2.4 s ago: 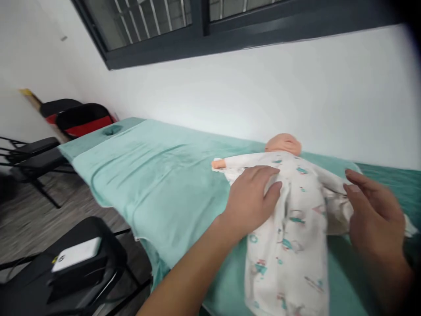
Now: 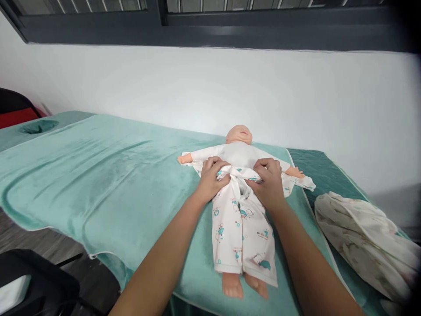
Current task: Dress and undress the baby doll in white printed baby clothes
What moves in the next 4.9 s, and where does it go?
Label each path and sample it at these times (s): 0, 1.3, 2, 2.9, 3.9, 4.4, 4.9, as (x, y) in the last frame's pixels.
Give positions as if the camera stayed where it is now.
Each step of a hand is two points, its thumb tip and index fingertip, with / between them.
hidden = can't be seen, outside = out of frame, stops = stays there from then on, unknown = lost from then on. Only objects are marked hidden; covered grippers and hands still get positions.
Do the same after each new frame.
baby doll: (239, 160) (239, 160) (239, 160) (239, 160) (239, 160) (240, 163) (185, 141)
white baby pants with teal print: (241, 221) (239, 222) (243, 208) (236, 212) (199, 219) (191, 243) (191, 243)
left hand: (228, 176)/(230, 166) (222, 188)/(219, 194) (243, 211)/(235, 181) (236, 244)/(229, 215) (177, 210)/(191, 186) (232, 164)/(227, 164) (177, 139)/(184, 138)
right hand: (246, 175)/(252, 178) (254, 203)/(261, 198) (258, 190)/(259, 186) (256, 215)/(253, 210) (211, 235)/(214, 203) (242, 133)/(252, 134) unknown

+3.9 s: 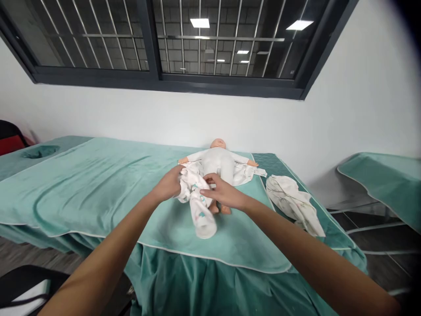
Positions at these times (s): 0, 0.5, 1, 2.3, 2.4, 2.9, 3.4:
baby doll: (218, 162) (219, 164) (183, 151) (157, 159) stops
white baby pants with teal print: (197, 197) (193, 215) (193, 215) (190, 212) (189, 190) (198, 180) (207, 197)
left hand: (186, 186)/(192, 174) (213, 163)/(211, 165) (179, 151)/(182, 150) (178, 183)/(174, 184) (177, 168)/(173, 168) (196, 157)/(189, 146) (205, 181)/(204, 176)
right hand: (204, 188)/(204, 178) (219, 145)/(226, 146) unknown

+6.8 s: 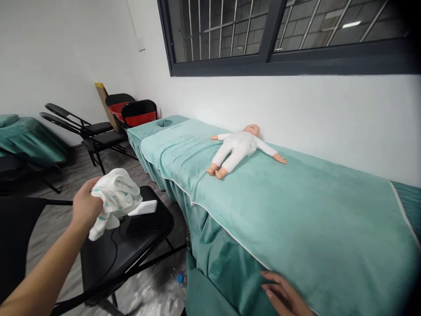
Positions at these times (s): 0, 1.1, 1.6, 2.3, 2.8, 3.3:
white baby pants with teal print: (115, 197) (172, 198) stops
white baby shirt with teal print: (113, 209) (156, 233) (156, 233) hidden hidden hidden
cream printed baby shirt: outside outside outside outside outside (333, 201)
left hand: (102, 194)/(103, 179) (190, 257)/(198, 250) unknown

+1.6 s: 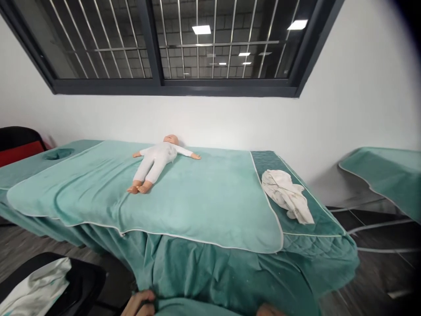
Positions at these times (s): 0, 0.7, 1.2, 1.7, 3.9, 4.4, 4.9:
cream printed baby shirt: (283, 191) (279, 187) (248, 175) (223, 188) (210, 197) hidden hidden
cream printed baby pants: (301, 212) (298, 212) (267, 187) hidden (247, 162) (292, 170) (285, 195)

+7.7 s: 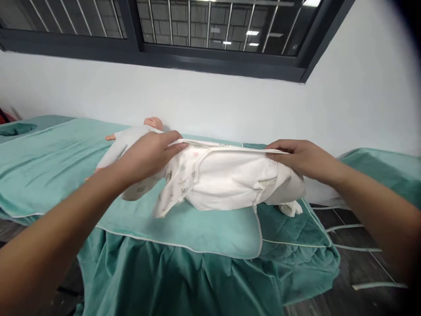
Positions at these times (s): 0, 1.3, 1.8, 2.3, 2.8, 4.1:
cream printed baby shirt: (220, 178) (205, 189) (207, 183) (205, 186) (205, 183) (208, 168)
left hand: (185, 147)/(180, 152) (194, 174)/(194, 169) (197, 168)/(190, 156) (194, 167)/(189, 158) (192, 165)/(185, 157) (197, 155)/(191, 141)
right hand: (266, 155)/(263, 156) (213, 173)/(217, 166) (215, 173)/(217, 159) (214, 173)/(219, 164) (216, 171)/(221, 158) (215, 158)/(222, 148)

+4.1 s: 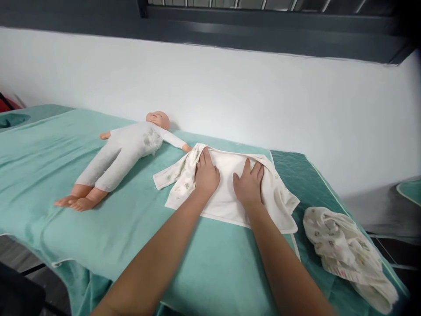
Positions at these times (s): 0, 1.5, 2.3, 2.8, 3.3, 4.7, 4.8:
cream printed baby shirt: (227, 186) (226, 190) (217, 188) (230, 189) (234, 189) stops
left hand: (214, 166)/(205, 146) (221, 169)/(217, 162) (160, 181)/(159, 173) (155, 164)/(158, 156) (190, 206)/(191, 195) (186, 202)/(192, 198) (189, 201)/(193, 199)
right hand: (237, 172)/(248, 159) (226, 174)/(232, 166) (226, 177)/(225, 167) (197, 163)/(201, 154) (210, 160)/(210, 154) (193, 171)/(191, 157) (189, 173)/(190, 159)

